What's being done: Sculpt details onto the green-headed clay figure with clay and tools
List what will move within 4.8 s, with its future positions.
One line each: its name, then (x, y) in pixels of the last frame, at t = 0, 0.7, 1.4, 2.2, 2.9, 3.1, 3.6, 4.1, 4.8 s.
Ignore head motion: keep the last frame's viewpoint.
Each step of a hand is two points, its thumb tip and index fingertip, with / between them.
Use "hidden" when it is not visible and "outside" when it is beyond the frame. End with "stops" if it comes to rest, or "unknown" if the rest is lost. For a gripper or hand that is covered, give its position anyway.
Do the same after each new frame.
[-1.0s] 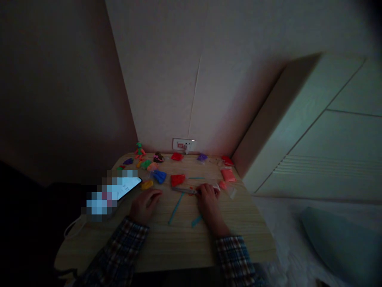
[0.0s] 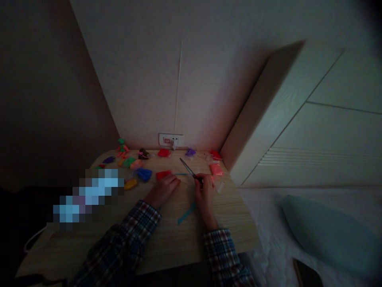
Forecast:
red-handled scissors: (195, 176) (196, 179) (199, 185) stops
left hand: (177, 183)/(181, 185) (170, 173)/(170, 174) (158, 171)/(157, 171) (162, 176)/(163, 173) (164, 178)/(162, 176) (163, 177)/(160, 177) (162, 178)/(161, 179) (164, 176)/(162, 179) (162, 175)/(160, 176)
right hand: (198, 180)/(195, 178) (199, 182)/(195, 181) (164, 167)/(163, 173) (162, 171)/(163, 180) (162, 176)/(161, 182) stops

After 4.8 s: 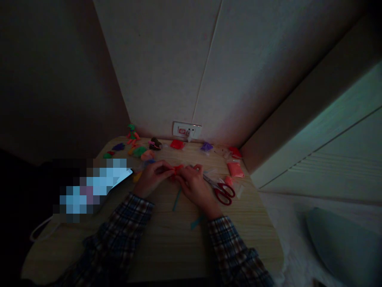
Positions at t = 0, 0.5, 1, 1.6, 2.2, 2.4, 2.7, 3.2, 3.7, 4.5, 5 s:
right hand: (176, 176)/(174, 180) (177, 174)/(180, 178) (176, 174)/(177, 177) (176, 175)/(178, 178) (178, 174)/(177, 177) (176, 175)/(178, 178) (177, 174)/(175, 176) (182, 173)/(180, 178) (176, 176)/(176, 180) (178, 174)/(181, 181) (174, 178)/(175, 179)

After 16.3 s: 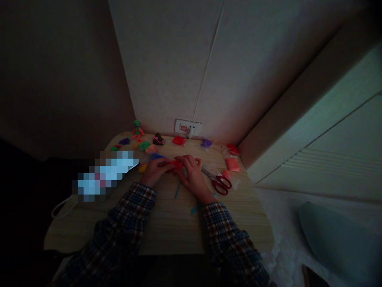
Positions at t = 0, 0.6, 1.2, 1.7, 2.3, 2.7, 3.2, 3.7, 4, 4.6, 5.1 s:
left hand: (177, 165)/(174, 165) (178, 166)/(180, 166) (178, 166)/(179, 165) (180, 167)/(179, 167) (180, 170)/(180, 167) (179, 169)/(180, 167) (178, 167)/(180, 167) (177, 167)/(180, 168) (177, 168)/(179, 168) (178, 167)/(178, 167) (179, 168)/(183, 165)

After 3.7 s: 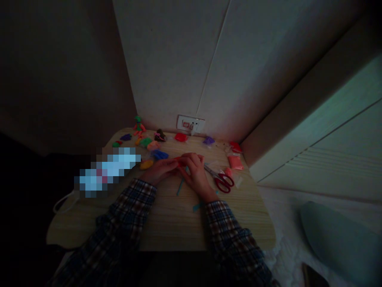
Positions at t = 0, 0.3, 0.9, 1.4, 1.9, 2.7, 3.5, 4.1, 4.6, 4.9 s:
red clay packet: (181, 163) (180, 163) (181, 162) (181, 163) (181, 163) (177, 164) (174, 161) (174, 163) (171, 160) (169, 158)
small pinch of red clay: hidden hidden hidden hidden hidden (196, 151) (187, 157) (187, 159) (177, 158) (176, 158)
left hand: (180, 164)/(183, 165) (180, 165)/(181, 165) (181, 164)/(180, 164) (182, 165)/(186, 162) (180, 164)/(183, 162) (174, 169)/(180, 157) (176, 165)/(176, 158) (180, 170)/(176, 158) (181, 163)/(173, 156) (180, 161)/(173, 155)
right hand: (179, 165)/(175, 162) (178, 166)/(175, 163) (179, 165)/(176, 162) (181, 165)/(177, 163) (182, 164)/(178, 162) (198, 154)/(194, 153) (188, 159)/(183, 157) (188, 160)/(184, 161) (183, 167)/(172, 159) (184, 167)/(172, 160)

